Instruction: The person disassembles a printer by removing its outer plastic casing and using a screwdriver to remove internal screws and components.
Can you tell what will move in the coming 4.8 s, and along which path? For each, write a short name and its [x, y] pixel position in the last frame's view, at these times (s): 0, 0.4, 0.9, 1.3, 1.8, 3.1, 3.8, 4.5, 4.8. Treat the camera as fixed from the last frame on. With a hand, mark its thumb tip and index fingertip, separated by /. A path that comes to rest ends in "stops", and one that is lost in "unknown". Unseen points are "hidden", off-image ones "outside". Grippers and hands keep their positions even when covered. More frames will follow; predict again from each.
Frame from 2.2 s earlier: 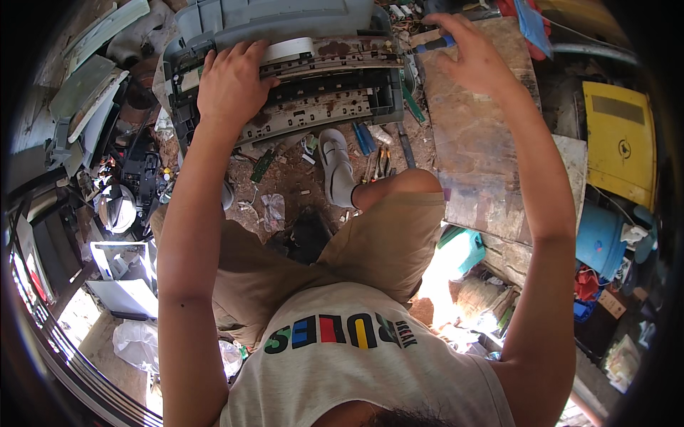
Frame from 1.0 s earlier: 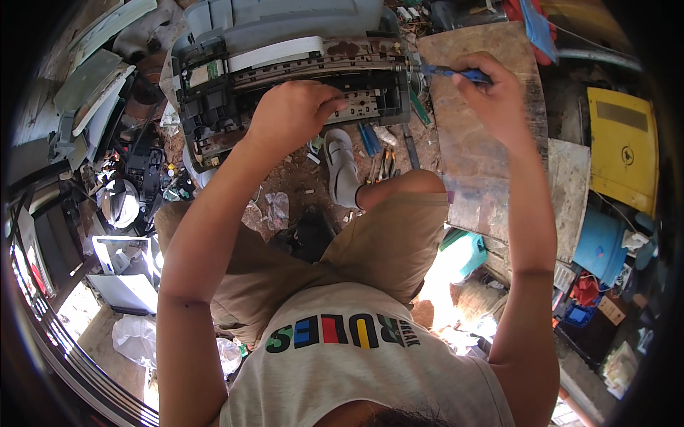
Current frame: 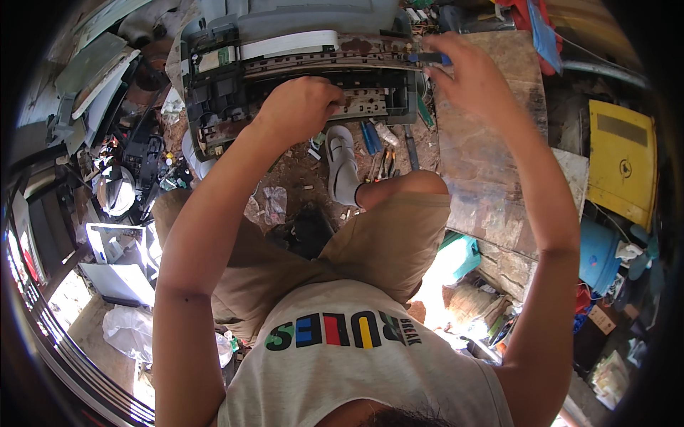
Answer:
left hand: [330, 110]/[336, 101] [308, 69]/[307, 45] [273, 70]/[280, 39] [278, 68]/[282, 41] [275, 70]/[281, 39] [279, 58]/[275, 37] [280, 57]/[271, 39] [283, 59]/[271, 39] [286, 60]/[271, 40]
right hand: [435, 60]/[433, 53] [427, 47]/[436, 60] [421, 41]/[404, 28] [428, 48]/[431, 32] [425, 51]/[416, 32] [434, 52]/[425, 28] [431, 53]/[420, 24] [427, 51]/[422, 15] [432, 46]/[424, 17]

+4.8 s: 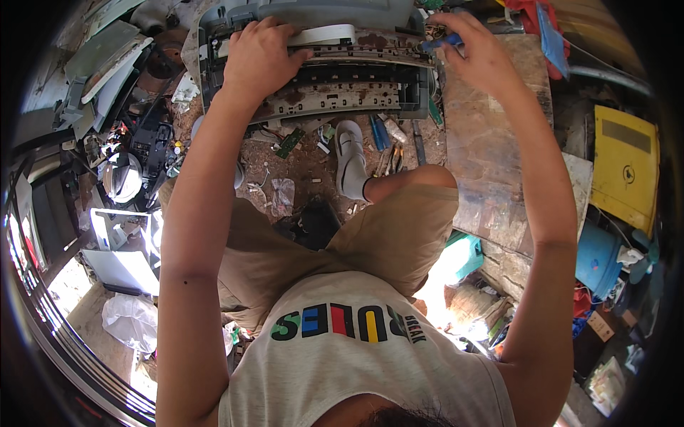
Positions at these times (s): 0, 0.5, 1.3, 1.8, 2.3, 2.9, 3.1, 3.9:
blue-handled screwdriver: [434, 44] [445, 46] [314, 48] [269, 30] [328, 53] [444, 58] [439, 55] [430, 50]
left hand: [302, 51]/[288, 31] [311, 46]/[298, 24] [329, 45]/[321, 50] [284, 22]/[285, 27] [303, 21]/[342, 27] [251, 19]/[237, 5] [246, 20]/[236, 6] [240, 72]/[212, 31]
right hand: [443, 43]/[437, 16] [466, 53]/[455, 42] [404, 53]/[410, 53] [405, 52]/[408, 48] [358, 95]/[359, 62] [454, 61]/[455, 50] [449, 57]/[450, 47] [429, 43]/[444, 61]

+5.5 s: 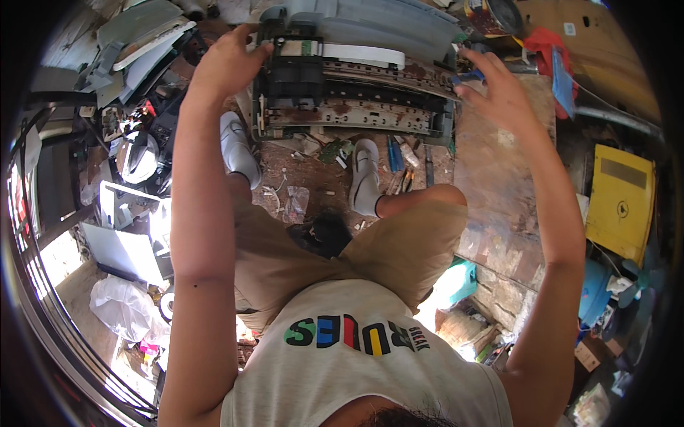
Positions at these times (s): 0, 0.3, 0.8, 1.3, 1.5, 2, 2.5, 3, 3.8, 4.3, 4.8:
blue-handled screwdriver: [464, 77] [469, 77] [468, 77] [466, 80] [464, 82] [485, 124] [491, 125] [352, 64] [339, 53] [421, 56] [354, 52]
gray opened printer chassis: [356, 78] [358, 77] [358, 76] [356, 75] [355, 75] [355, 73] [355, 73] [355, 73] [345, 67] [347, 70] [346, 74]
black print head carriage: [294, 75] [294, 75] [294, 75] [294, 75] [294, 75] [294, 75] [294, 75] [294, 75] [332, 75] [379, 86] [379, 86]
left hand: [268, 44]/[253, 25] [269, 45]/[254, 23] [275, 44]/[254, 25] [276, 45]/[252, 24] [277, 41]/[251, 22] [418, 121]/[414, 90] [318, 54]/[311, 46] [245, 83]/[229, 67] [276, 83]/[266, 56] [289, 83]/[262, 36] [328, 135]/[317, 79]
right hand: [469, 78]/[466, 55] [474, 75]/[470, 48] [473, 75]/[469, 51] [471, 80]/[471, 57] [475, 84]/[474, 69] [496, 136]/[496, 122] [498, 150]/[485, 131] [337, 101]/[347, 64] [346, 94]/[345, 56] [431, 76]/[418, 44] [369, 53]/[359, 39]

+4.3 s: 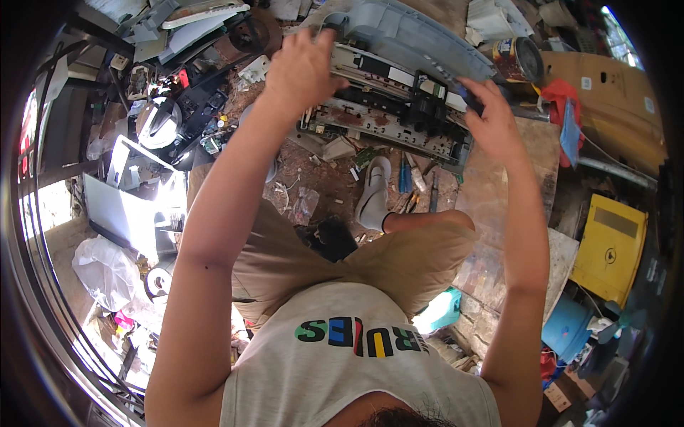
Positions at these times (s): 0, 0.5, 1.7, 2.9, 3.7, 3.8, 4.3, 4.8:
blue-handled screwdriver: [462, 91] [409, 74] [391, 60] [389, 63] [395, 63] [401, 59] [405, 59] [410, 42]
left hand: [341, 85]/[327, 36] [362, 142]/[365, 89] [370, 130]/[365, 85] [329, 29]/[332, 19] [336, 41]/[331, 29] [336, 41]/[332, 29] [341, 50]/[343, 35] [316, 46]/[311, 43]
right hand: [466, 109]/[462, 79] [422, 78]/[415, 63] [405, 60]/[388, 49] [405, 58]/[396, 38] [400, 62]/[395, 32] [405, 61]/[397, 35] [417, 57]/[411, 46] [428, 48]/[424, 38]

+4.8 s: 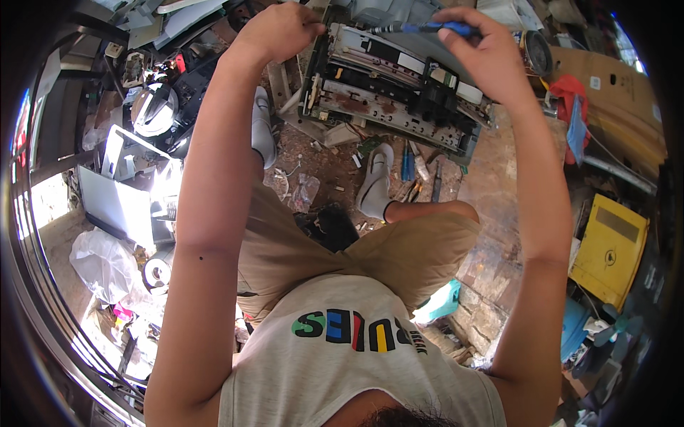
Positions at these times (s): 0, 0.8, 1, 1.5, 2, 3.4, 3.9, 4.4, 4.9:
blue-handled screwdriver: [422, 28] [392, 37] [389, 33] [382, 28] [378, 29] [359, 15] [351, 9] [342, 14] [346, 19]
left hand: [321, 29]/[314, 26] [297, 31]/[286, 36] [300, 36]/[286, 38] [295, 29]/[284, 22] [308, 41]/[307, 24] [353, 39]/[349, 26] [338, 32]/[338, 24] [322, 24]/[325, 13] [315, 24]/[316, 16]
right hand: [441, 34]/[436, 24] [408, 38]/[403, 27] [405, 34]/[400, 23] [403, 31]/[397, 19] [398, 32]/[391, 21] [352, 13]/outside [351, 12]/outside [351, 17]/outside [354, 17]/outside

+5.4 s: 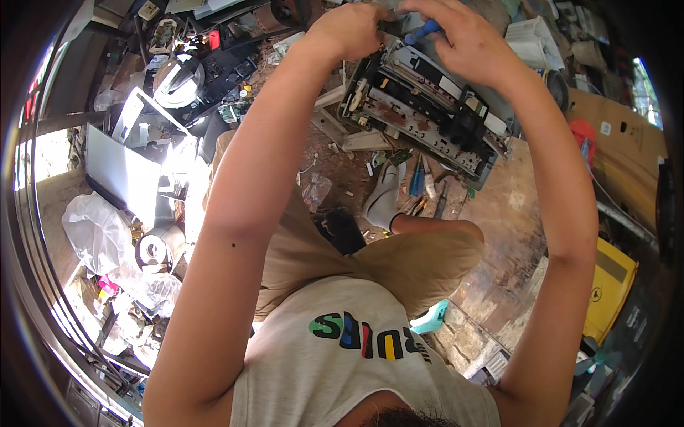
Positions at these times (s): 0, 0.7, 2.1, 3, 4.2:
blue-handled screwdriver: [418, 34] [427, 33] [426, 36] [524, 170] [503, 173]
left hand: [374, 34]/[379, 21] [377, 34]/[385, 21] [379, 36]/[385, 19] [353, 45]/[326, 39] [361, 109]/[363, 66]
right hand: [422, 34]/[409, 7] [440, 39]/[415, 10] [433, 35]/[431, 17] [530, 181]/[533, 171] [506, 176]/[508, 169]

